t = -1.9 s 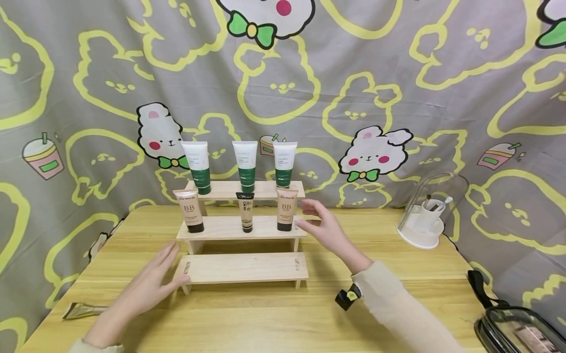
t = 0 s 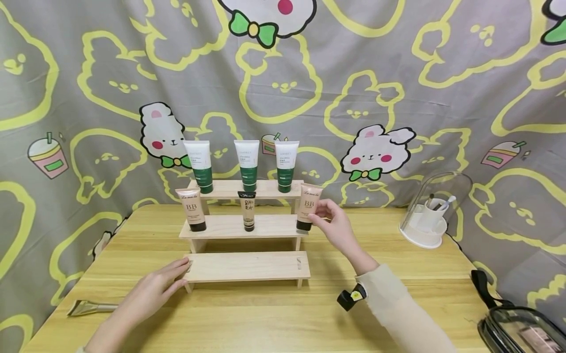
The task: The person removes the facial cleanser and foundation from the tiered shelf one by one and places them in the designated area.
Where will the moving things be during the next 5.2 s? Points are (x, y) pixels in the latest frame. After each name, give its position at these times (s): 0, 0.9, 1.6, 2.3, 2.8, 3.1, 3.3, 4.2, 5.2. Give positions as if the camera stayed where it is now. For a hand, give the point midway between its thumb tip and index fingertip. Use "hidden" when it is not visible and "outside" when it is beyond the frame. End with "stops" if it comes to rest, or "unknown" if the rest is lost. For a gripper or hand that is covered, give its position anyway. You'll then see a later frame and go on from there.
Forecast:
beige BB cream tube with black cap: (308, 208) (335, 218) (328, 232) stops
right hand: (312, 212) (339, 222) (332, 233) (334, 236) (334, 237) (337, 225) (334, 218) (277, 215) (249, 214)

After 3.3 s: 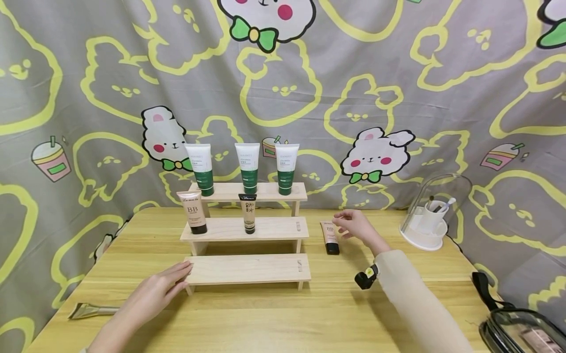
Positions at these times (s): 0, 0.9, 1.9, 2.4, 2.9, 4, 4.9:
slim beige and black foundation tube: (249, 214) (249, 214) (249, 213) (251, 214) (270, 214) (360, 222) (359, 236)
right hand: (334, 220) (277, 216) (249, 216) (252, 216) (272, 216) (362, 224) (362, 236)

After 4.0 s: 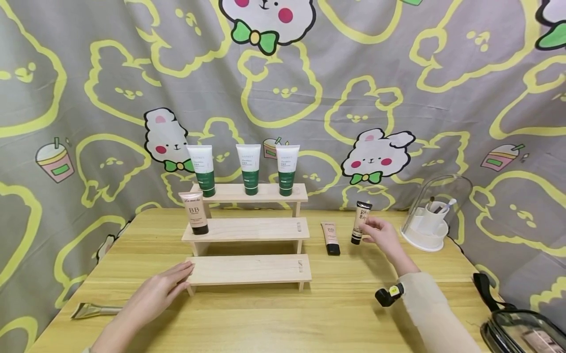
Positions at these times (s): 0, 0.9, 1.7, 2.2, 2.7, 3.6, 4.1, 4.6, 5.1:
slim beige and black foundation tube: (360, 223) (359, 236) stops
right hand: (363, 224) (362, 236) (360, 237) (361, 238) (365, 229) (304, 191) (246, 199) (208, 213) (199, 218)

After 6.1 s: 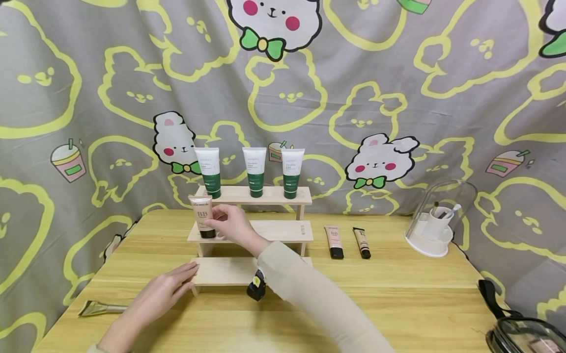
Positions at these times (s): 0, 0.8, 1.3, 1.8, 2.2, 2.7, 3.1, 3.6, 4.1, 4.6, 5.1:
beige BB cream tube with black cap: (203, 217) (245, 216) (291, 215) (343, 215) (379, 221) (389, 235) (389, 237) (387, 242) stops
right hand: (204, 220) (245, 220) (292, 218) (344, 219) (381, 224) (394, 240) (393, 240) (393, 243) (397, 244) (397, 240) (371, 204)

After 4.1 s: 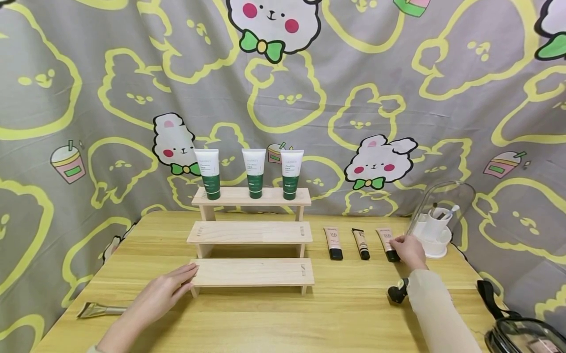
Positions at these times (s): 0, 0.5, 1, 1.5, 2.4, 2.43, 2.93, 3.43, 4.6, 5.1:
white and green facial cleanser tube: (291, 175) (291, 175) (291, 175) (291, 175) (290, 175) (290, 175) (291, 175) (299, 176) (339, 244) (342, 280)
right hand: (396, 244) (396, 241) (370, 205) (325, 175) (301, 152) (301, 152) (302, 153) (311, 154) (351, 223) (350, 255)

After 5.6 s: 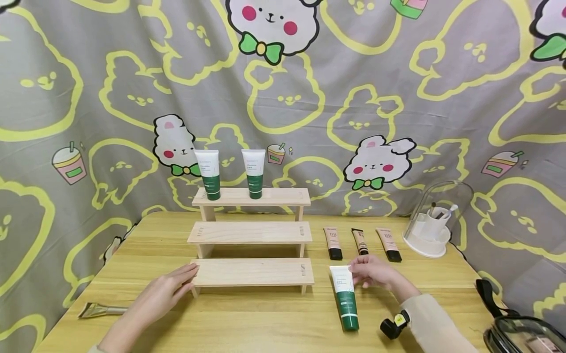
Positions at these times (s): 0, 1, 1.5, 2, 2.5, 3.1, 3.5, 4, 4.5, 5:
right hand: (351, 272) (350, 278) (352, 275) (348, 243) (326, 201) (293, 169) (273, 155) (260, 152) (262, 152) (268, 154)

